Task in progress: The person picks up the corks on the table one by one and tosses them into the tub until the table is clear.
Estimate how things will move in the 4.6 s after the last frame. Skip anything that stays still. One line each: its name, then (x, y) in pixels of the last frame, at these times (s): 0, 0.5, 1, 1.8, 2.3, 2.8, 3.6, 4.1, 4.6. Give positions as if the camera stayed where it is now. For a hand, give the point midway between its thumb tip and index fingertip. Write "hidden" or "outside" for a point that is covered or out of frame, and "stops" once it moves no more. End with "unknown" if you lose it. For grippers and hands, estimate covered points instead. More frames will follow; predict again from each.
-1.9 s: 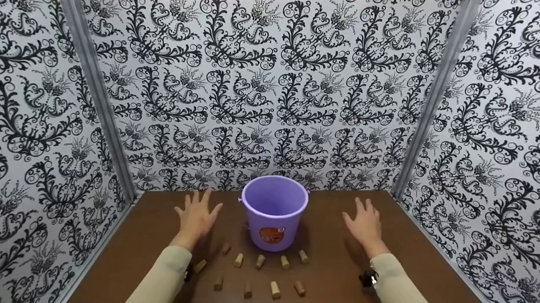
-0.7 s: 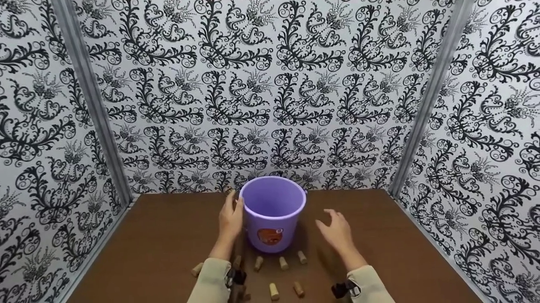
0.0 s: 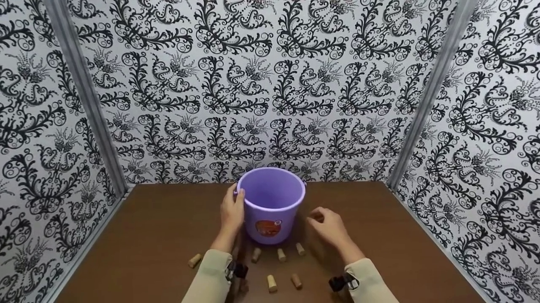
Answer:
tan cork: (300, 249) (300, 249) (300, 249) (300, 249) (300, 249) (299, 249) (300, 248) (303, 243) (308, 233)
right hand: (311, 220) (304, 228) (301, 236) (297, 247) (297, 250) (297, 252) (301, 248) (304, 242) (309, 235)

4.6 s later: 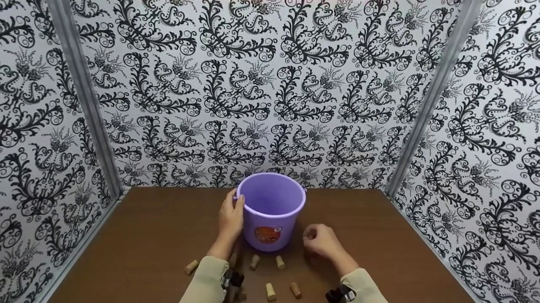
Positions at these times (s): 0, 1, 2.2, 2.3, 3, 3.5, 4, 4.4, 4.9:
tan cork: (307, 241) (330, 211) (309, 188) (308, 187) (295, 183) hidden hidden hidden hidden
right hand: (309, 242) (330, 213) (311, 188) (309, 187) (295, 182) (282, 182) (281, 186) (283, 187) (300, 183)

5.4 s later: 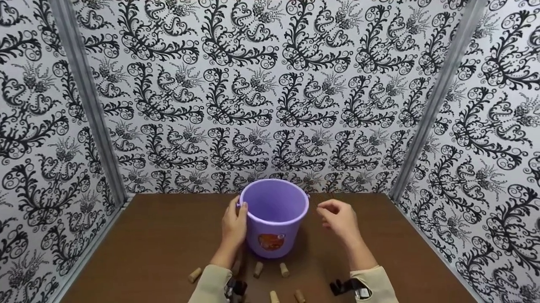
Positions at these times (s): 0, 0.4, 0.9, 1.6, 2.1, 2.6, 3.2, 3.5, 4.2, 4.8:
right hand: (319, 211) (321, 227) (318, 241) (310, 249) (300, 261) (295, 269) (293, 284) (292, 288) (295, 301) (295, 301)

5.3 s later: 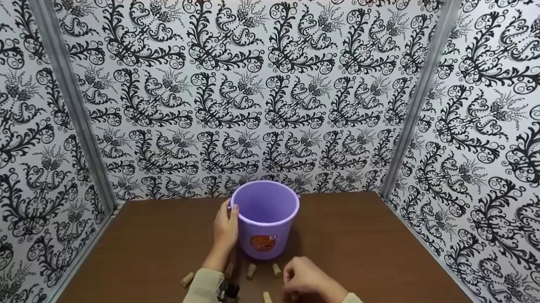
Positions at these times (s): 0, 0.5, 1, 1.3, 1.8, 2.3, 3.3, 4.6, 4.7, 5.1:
brown cork: (294, 295) (296, 283) (302, 274) (304, 266) (297, 256) (290, 230) (277, 196) (270, 217) hidden hidden
right hand: (288, 292) (292, 279) (298, 272) (298, 263) (291, 253) (285, 225) (278, 190) (275, 194) (276, 192) (284, 185)

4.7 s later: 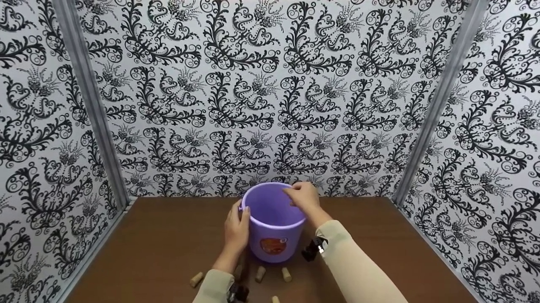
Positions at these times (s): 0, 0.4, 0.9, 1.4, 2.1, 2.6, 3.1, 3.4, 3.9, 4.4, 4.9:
right hand: (287, 195) (295, 188) (315, 186) (323, 208) (318, 228) (309, 239) (301, 249) (297, 255) (291, 264) (288, 269) (286, 272)

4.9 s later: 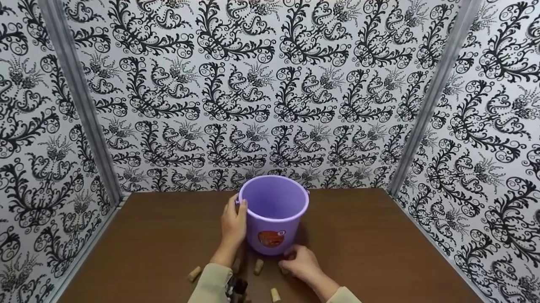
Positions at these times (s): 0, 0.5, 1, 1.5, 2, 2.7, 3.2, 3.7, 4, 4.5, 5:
light tan cork: (283, 268) (283, 265) (284, 265) (284, 266) (285, 266) (295, 254) (303, 247) (322, 229) (326, 220) (323, 208) (320, 191)
right hand: (284, 264) (284, 266) (284, 268) (286, 268) (286, 269) (296, 257) (304, 250) (322, 232) (326, 223) (324, 209) (320, 190)

